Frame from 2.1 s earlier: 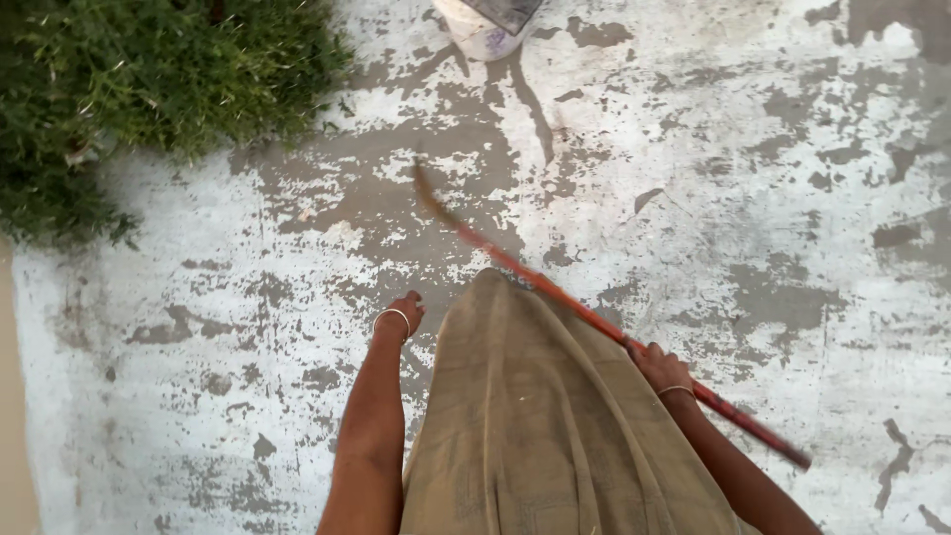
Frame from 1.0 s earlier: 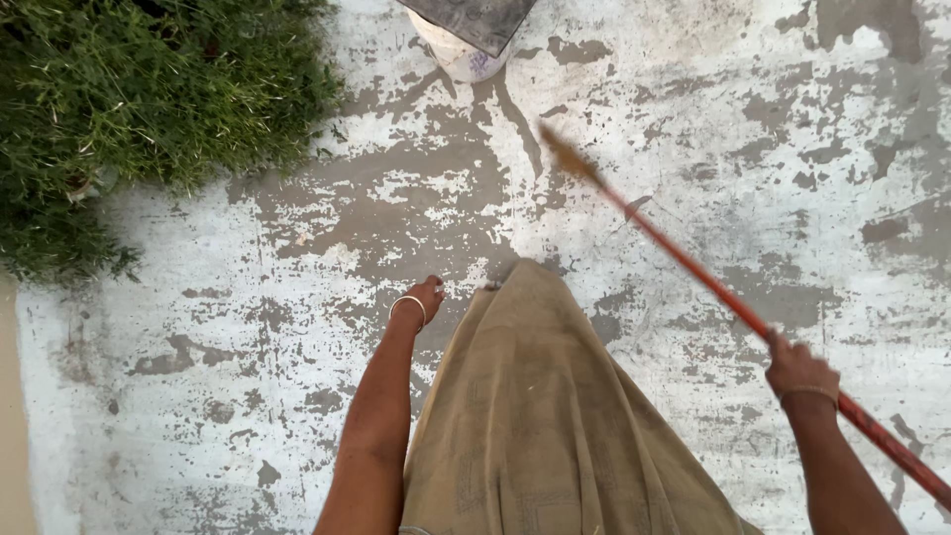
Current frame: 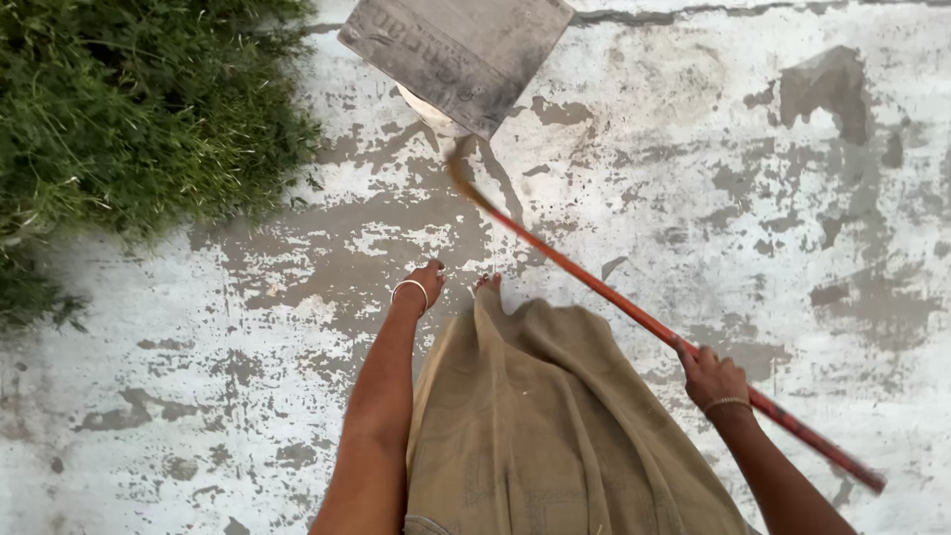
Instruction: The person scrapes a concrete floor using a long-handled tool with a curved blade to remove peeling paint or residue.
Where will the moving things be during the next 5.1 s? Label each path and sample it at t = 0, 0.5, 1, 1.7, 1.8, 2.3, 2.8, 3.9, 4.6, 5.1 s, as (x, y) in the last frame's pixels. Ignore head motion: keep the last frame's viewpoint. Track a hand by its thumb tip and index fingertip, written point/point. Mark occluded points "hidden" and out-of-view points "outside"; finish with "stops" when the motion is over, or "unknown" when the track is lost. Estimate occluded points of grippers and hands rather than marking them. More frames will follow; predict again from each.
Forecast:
long red-handled broom-like tool: (639, 317) (720, 206) (795, 33) (700, 1) (687, 13) (619, 61) (632, 108) (471, 128) (574, 176) (582, 229)
left hand: (443, 277)/(438, 268) (432, 237)/(425, 231) (462, 167)/(438, 152) (459, 188)/(431, 185) (459, 184)/(432, 183) (461, 215)/(433, 216) (458, 221)/(435, 217) (415, 274)/(402, 268) (423, 250)/(414, 240) (453, 269)/(447, 258)
right hand: (699, 367)/(681, 337) (807, 255)/(792, 223) (871, 87)/(866, 65) (775, 24)/(765, 10) (759, 38)/(752, 22) (700, 83)/(674, 65) (704, 116)/(673, 97) (507, 133)/(490, 120) (627, 200)/(614, 183) (633, 277)/(623, 253)

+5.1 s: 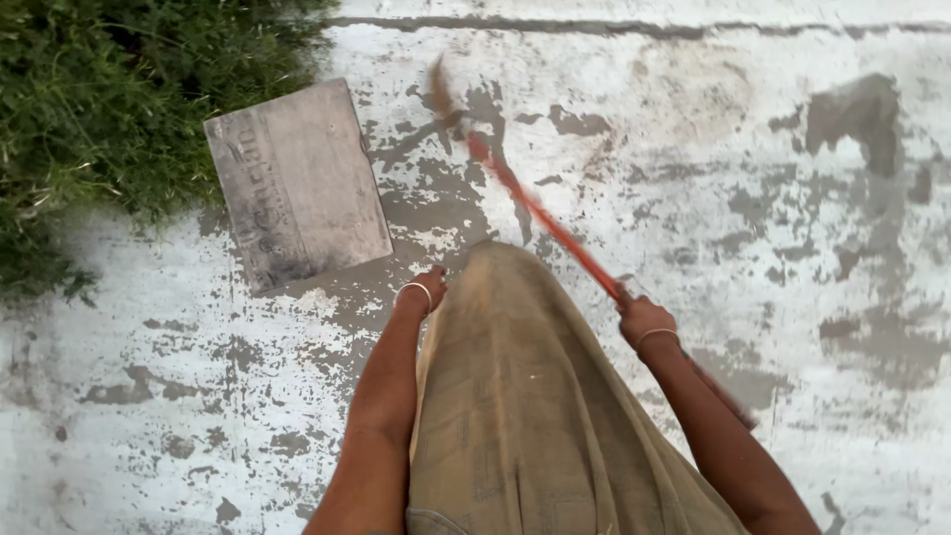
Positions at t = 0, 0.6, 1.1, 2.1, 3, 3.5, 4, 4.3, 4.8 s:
long red-handled broom-like tool: (580, 256) (632, 286) (683, 335) (741, 379) (568, 390) (579, 462) (634, 492) (554, 509) (449, 517)
left hand: (446, 284)/(441, 273) (419, 349)/(413, 339) (458, 324)/(454, 317) (444, 317)/(442, 310) (387, 282)/(385, 282) (399, 306)/(399, 303) (390, 367)/(391, 361) (386, 362)/(386, 357) (431, 331)/(436, 326)
right hand: (626, 310)/(618, 284) (671, 354)/(670, 328) (714, 372)/(713, 362) (772, 451)/(770, 420) (592, 456)/(589, 422) outside/(600, 519) outside outside outside

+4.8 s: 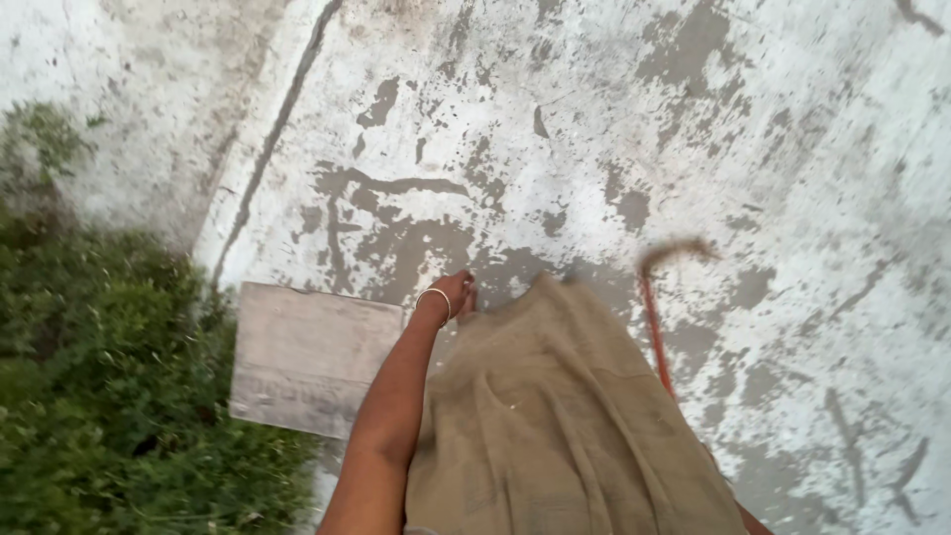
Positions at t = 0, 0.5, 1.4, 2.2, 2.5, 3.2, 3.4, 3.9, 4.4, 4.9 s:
long red-handled broom-like tool: (658, 349) (494, 255) (512, 238) (551, 208) (695, 203) (626, 151) (748, 152) (659, 142) (721, 171) (779, 463)
left hand: (467, 286)/(468, 281) (359, 292)/(358, 289) (381, 289)/(381, 284) (420, 264)/(417, 260) (471, 227)/(467, 225) (483, 213)/(476, 211) (490, 196)/(484, 197) (508, 133)/(502, 137) (560, 105)/(554, 105) (595, 185)/(589, 182)
right hand: (666, 417)/(672, 402) (530, 324)/(531, 313) (517, 291)/(533, 253) (555, 250)/(564, 217) (671, 268)/(695, 236) (632, 204)/(639, 167) (724, 214)/(747, 190) (658, 212)/(667, 181) (702, 284)/(734, 251) (723, 456)/(713, 463)

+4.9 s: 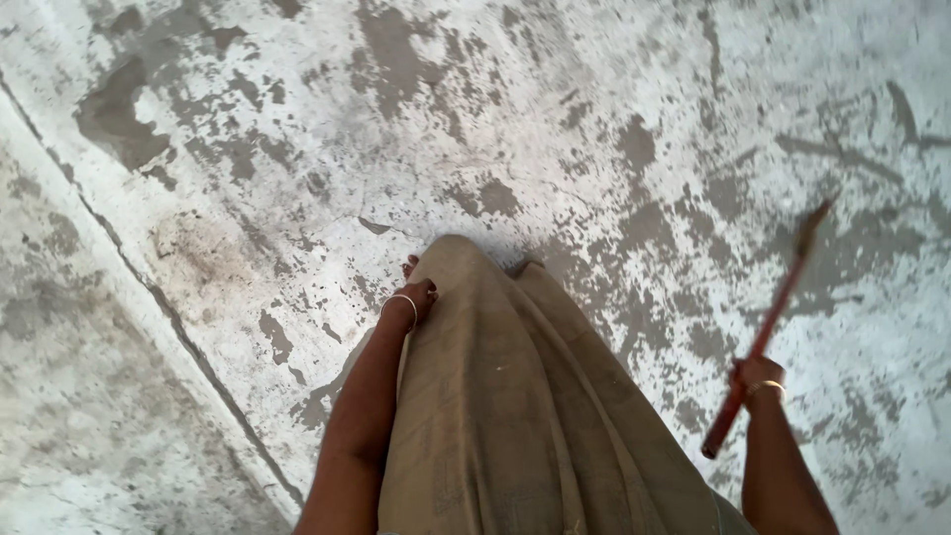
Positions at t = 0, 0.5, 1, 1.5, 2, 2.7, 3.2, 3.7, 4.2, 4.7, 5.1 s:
long red-handled broom-like tool: (770, 324) (585, 286) (779, 279) (540, 199) (732, 140) (677, 21) (551, 27) outside (410, 72) outside (384, 26)
left hand: (435, 295)/(431, 290) (486, 269)/(481, 260) (471, 244)/(468, 239) (461, 184)/(458, 181) (432, 172)/(427, 174) (471, 118)/(463, 118) (461, 142)/(452, 146) (415, 167)/(409, 168) (358, 219)/(356, 219) (346, 186)/(345, 185) (344, 179)/(346, 182)
right hand: (728, 361)/(728, 371) (637, 349)/(627, 330) (733, 321)/(735, 317) (590, 254)/(582, 223) (703, 203)/(717, 185) (697, 94)/(696, 48) (605, 49)/(600, 54) (647, 52)/(646, 14) (463, 90)/(446, 69) outside (438, 47)/(427, 34)

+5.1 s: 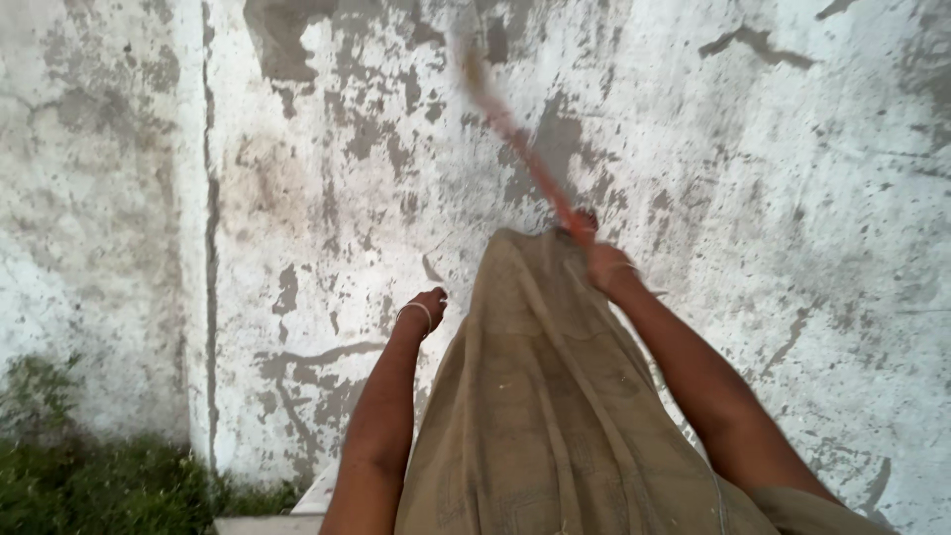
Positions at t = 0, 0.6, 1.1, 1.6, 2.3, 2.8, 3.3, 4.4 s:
long red-handled broom-like tool: (565, 211) (828, 161) (647, 115) (848, 144) (831, 16) (751, 5) outside outside
left hand: (445, 302)/(443, 297) (501, 231)/(499, 226) (495, 223)/(491, 220) (524, 127)/(522, 126) (493, 75)/(491, 75) (505, 61)/(501, 65) outside outside
right hand: (593, 267)/(592, 243) (796, 226)/(815, 204) (681, 163)/(673, 136) (814, 187)/(826, 188) (789, 119)/(815, 89) (746, 80)/(753, 58) outside outside

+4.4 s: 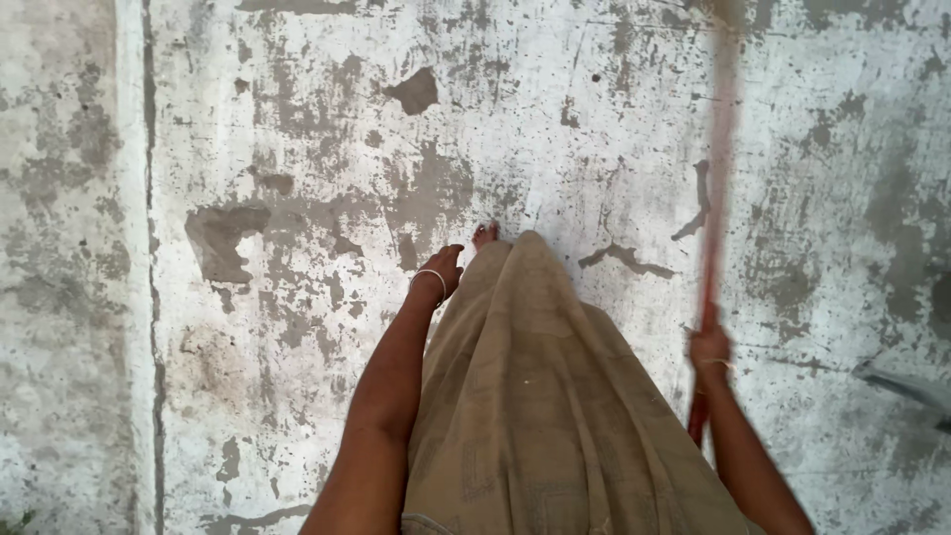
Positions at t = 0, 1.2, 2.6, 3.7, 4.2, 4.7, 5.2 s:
long red-handled broom-like tool: (716, 223) (736, 183) (613, 43) outside outside outside outside
left hand: (460, 270)/(459, 249) (396, 220)/(390, 203) (509, 107)/(502, 94) outside outside/(432, 0) outside outside
right hand: (693, 331)/(713, 299) (703, 220)/(711, 219) (658, 95)/(647, 64) outside/(725, 22) (702, 21)/(700, 16) outside outside

